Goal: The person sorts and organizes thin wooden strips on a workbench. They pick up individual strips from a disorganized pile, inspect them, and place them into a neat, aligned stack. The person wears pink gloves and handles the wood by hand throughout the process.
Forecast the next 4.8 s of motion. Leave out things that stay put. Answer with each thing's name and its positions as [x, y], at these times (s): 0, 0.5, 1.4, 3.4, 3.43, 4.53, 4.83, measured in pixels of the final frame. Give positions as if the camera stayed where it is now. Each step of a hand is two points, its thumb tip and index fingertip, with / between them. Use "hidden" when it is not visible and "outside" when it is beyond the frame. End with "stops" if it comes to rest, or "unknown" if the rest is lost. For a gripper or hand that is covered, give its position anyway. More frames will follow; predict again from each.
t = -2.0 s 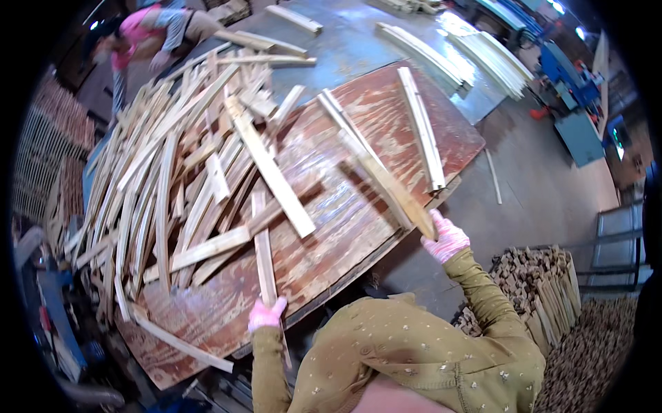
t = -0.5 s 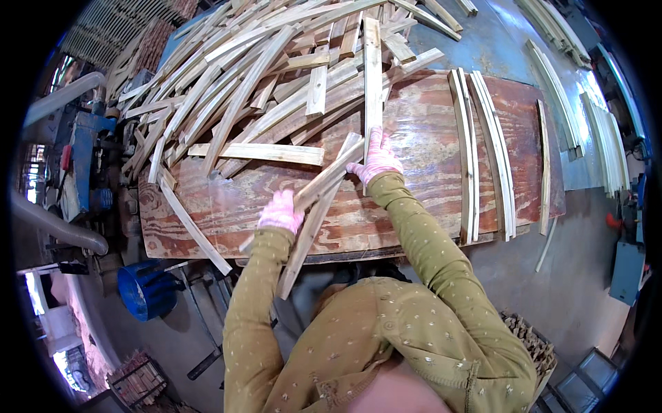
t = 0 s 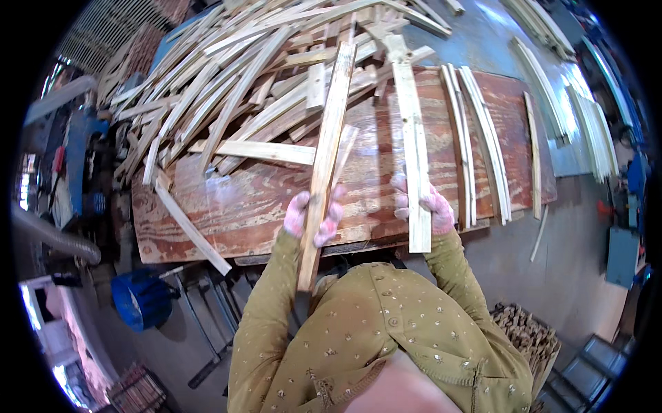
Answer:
tan curved wooden strip: [333, 186] [333, 186] [333, 186] [341, 182] [336, 184] [366, 189] [399, 143]
brown-edged wooden strip: [328, 155] [380, 162] [356, 163] [522, 132] [527, 124] [533, 168] [533, 168]
pale knotted wooden strip: [412, 139] [442, 169] [442, 136] [424, 154] stops
left hand: [302, 194]/[343, 192] [384, 188]/[398, 186] [367, 197]/[376, 190] [366, 190]/[346, 169] [356, 197]/[334, 177] [354, 200]/[369, 192] [390, 135]/[396, 127]
right hand: [429, 199]/[409, 174] [436, 213]/[442, 214] [443, 178]/[448, 161] [544, 168]/[560, 165] [534, 165]/[546, 161] [409, 229]/[420, 204] [393, 248]/[392, 231]

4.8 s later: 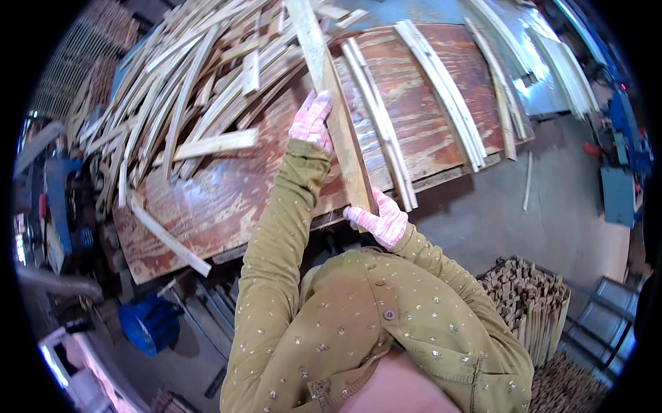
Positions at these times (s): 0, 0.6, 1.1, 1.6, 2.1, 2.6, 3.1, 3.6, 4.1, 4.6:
tan curved wooden strip: [333, 103] [417, 134] [398, 86] [400, 116] [385, 120] [431, 104] [312, 181] [261, 188] stops
wide pale wooden strip: [212, 146] [212, 146] [212, 146] [212, 146] [212, 146] [206, 147] [196, 192] [214, 178] [216, 177] [208, 168]
long pinkish wooden strip: [186, 98] [186, 98] [186, 98] [186, 98] [186, 98] [186, 98] [186, 98] [186, 98] [205, 129] [265, 142]
left hand: [325, 98]/[333, 91] [357, 170]/[351, 153] [395, 131]/[387, 125] [355, 162]/[353, 162] [392, 154]/[377, 144] [216, 148]/[234, 144] [206, 194]/[220, 183] [253, 192]/[255, 190] [189, 179]/[212, 172] [226, 195]/[227, 191]
right hand: [351, 213]/[350, 196] [510, 169]/[521, 154] [394, 186]/[422, 152] [415, 177]/[419, 160] [401, 176]/[412, 161] [431, 184]/[432, 177] [388, 216]/[385, 206] [272, 181]/[272, 174] [280, 191]/[275, 190] [273, 202]/[276, 194]

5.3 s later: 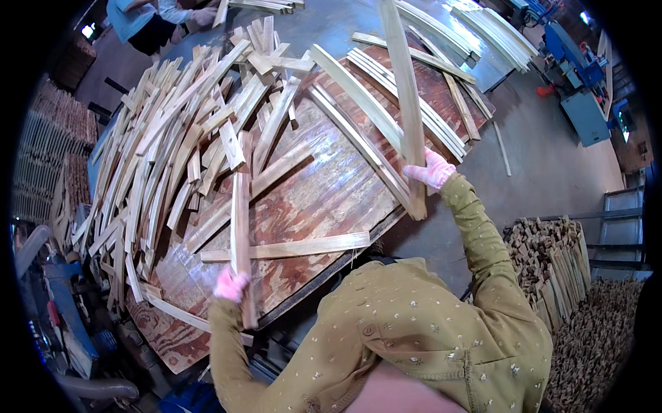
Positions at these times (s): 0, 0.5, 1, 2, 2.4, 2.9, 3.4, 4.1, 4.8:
wide pale wooden strip: [364, 100] [379, 102] [400, 112] hidden hidden hidden hidden [355, 136] [355, 136]
long pinkish wooden strip: [409, 103] [396, 125] [361, 157] [270, 341] [236, 389] [232, 353] [219, 361] stops
pale flat wooden strip: [194, 321] [194, 321] [194, 321] [194, 321] [194, 321] [194, 321] [178, 312] [196, 345] [208, 392]
pair of pale wooden strips: [242, 237] [272, 233] [272, 233] [272, 233] [272, 233] [272, 233] [272, 233] [282, 235] [289, 236]
left hand: [246, 277]/[243, 267] [329, 223]/[302, 206] [379, 196]/[371, 188] [287, 338]/[249, 325] [242, 379]/[245, 380] [235, 342]/[240, 351] [234, 365]/[230, 366] [215, 354]/[219, 342] [217, 391]/[215, 380]
right hand: [404, 169]/[404, 149] [406, 174]/[412, 155] [427, 157]/[434, 152] [282, 284]/[260, 296] [203, 323]/[179, 322] [203, 308]/[179, 298] [227, 334]/[207, 316] [273, 228]/[277, 191] [277, 225]/[280, 191]

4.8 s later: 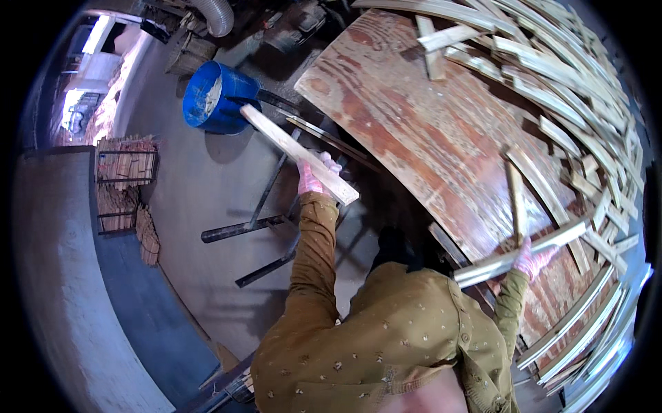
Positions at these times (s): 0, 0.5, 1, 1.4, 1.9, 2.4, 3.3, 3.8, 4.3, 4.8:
tan curved wooden strip: [518, 212] [518, 212] [518, 212] [518, 212] [520, 238] [502, 203] [495, 174] [503, 181] [439, 160] [439, 160]
pale flat wooden strip: [300, 153] [328, 157] [321, 134] [336, 141] [388, 165] [388, 165] [388, 165] [388, 165] hidden hidden
pair of pale wooden strips: [522, 255] [538, 265] [537, 281] [523, 255] [468, 179] [449, 173] [463, 179] [403, 167] [441, 164] [469, 191]
tan curved wooden strip: [548, 201] [548, 201] [548, 201] [548, 201] [548, 201] [548, 201] [548, 201] [548, 201] [545, 211] [473, 203]
left hand: [301, 161]/[318, 155] [354, 169]/[353, 178] [349, 158]/[346, 165] [361, 172]/[362, 162] [447, 223]/[456, 221] [459, 207]/[453, 203] [466, 197]/[471, 196] [414, 194]/[419, 195] [450, 203]/[446, 192] [486, 212]/[475, 209]
right hand: [529, 238]/[559, 246] [544, 252]/[570, 257] [543, 265]/[565, 269] [521, 242]/[537, 246] [501, 263]/[530, 247] [501, 227]/[498, 204] [489, 218]/[495, 199] [487, 242]/[501, 226] [545, 226]/[561, 217] [579, 226]/[574, 233]

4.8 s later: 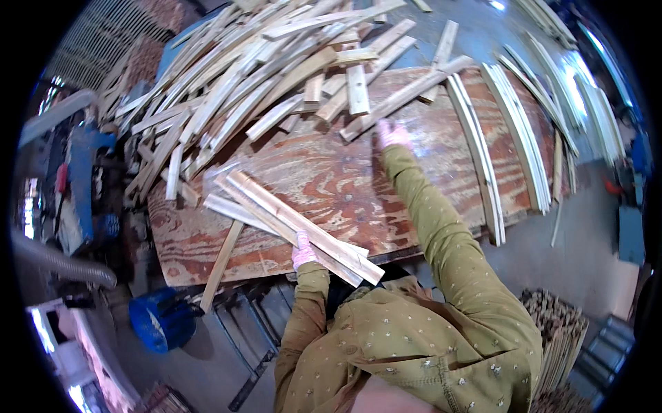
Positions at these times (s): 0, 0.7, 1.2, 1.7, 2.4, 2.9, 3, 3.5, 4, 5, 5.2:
pale knotted wooden strip: [479, 155] [479, 155] [479, 155] [479, 155] [479, 155] [479, 155] [479, 155] [443, 149] [418, 149] [422, 144] [408, 152]
pale knotted wooden strip: [486, 153] [486, 153] [486, 153] [486, 153] [486, 153] [486, 153] [486, 153] [448, 149] [428, 149] [430, 144] [417, 151]
pair of pale wooden strips: [281, 229] [278, 210] [291, 206] [294, 219] [318, 206] [289, 272] [298, 224] [386, 146] [455, 132] [462, 151] [462, 151]
tan curved wooden strip: [303, 225] [295, 214] [298, 206] [301, 218] [324, 204] hidden hidden hidden hidden hidden hidden
pale wooden strip: [405, 97] [308, 194] [303, 194] [311, 204] [341, 202] hidden hidden hidden hidden hidden hidden
pale wooden strip: [442, 57] [442, 57] [447, 63] [400, 151] [358, 195] [322, 258] [341, 214] [422, 145] [470, 130] hidden hidden
bundle of aligned pale strips: [524, 134] [524, 134] [524, 134] [524, 134] [529, 141] [489, 121] [490, 117] [484, 137] stops
whitish curved wooden strip: hidden hidden hidden hidden [543, 152] [543, 152] [543, 152] [543, 152] [536, 133] [499, 144] [499, 144]
wide beige wooden strip: hidden hidden [527, 99] [527, 99] [527, 99] [527, 99] [527, 99] [527, 99] [527, 99] [527, 99] [498, 82]
left hand: [301, 226]/[307, 228] [302, 260]/[280, 256] [319, 267]/[281, 255] [326, 266]/[285, 256] [339, 278]/[302, 261] [345, 329]/[305, 326] [357, 318]/[308, 308] [413, 233]/[366, 203] [475, 156]/[436, 144] [440, 179]/[408, 164] [425, 198]/[388, 182]
right hand: [381, 121]/[393, 126] [318, 246]/[321, 228] [417, 98]/[443, 92] [376, 243]/[391, 217] [515, 166]/[542, 154] [494, 166]/[515, 146] [492, 156]/[512, 139] [447, 178]/[453, 160] [536, 156]/[549, 147] [511, 134]/[516, 118] [525, 120]/[535, 107]

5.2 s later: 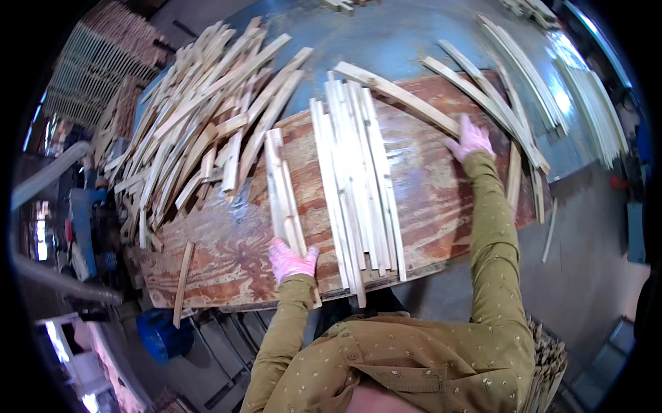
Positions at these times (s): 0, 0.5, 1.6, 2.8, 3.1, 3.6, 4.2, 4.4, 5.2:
pale knotted wooden strip: [283, 212] [288, 221] [272, 231] [301, 221] [294, 227] [300, 208] stops
pale knotted wooden strip: [294, 209] [299, 215] [307, 222] [311, 219] [314, 229] [311, 206] [304, 209] stops
wide beige wooden strip: [405, 98] [465, 137] stops
wide knotted wooden strip: [266, 122] [266, 122] [266, 122] [266, 122] [266, 122] [266, 122] [266, 168] [254, 219] [220, 236]
left hand: [313, 250]/[273, 239] [313, 243]/[287, 242] [285, 246]/[281, 241] [313, 252]/[304, 233] [308, 253]/[305, 248] [307, 244]/[312, 237] [264, 217]/[264, 214] [253, 267]/[263, 262] [238, 305]/[234, 297]
right hand: [452, 137]/[466, 115] [428, 187]/[437, 164] [316, 283]/[324, 263] [311, 282]/[324, 265] [322, 279]/[324, 267] [313, 287]/[335, 261] [304, 287]/[324, 258] [285, 276]/[302, 250] [245, 288]/[244, 266]

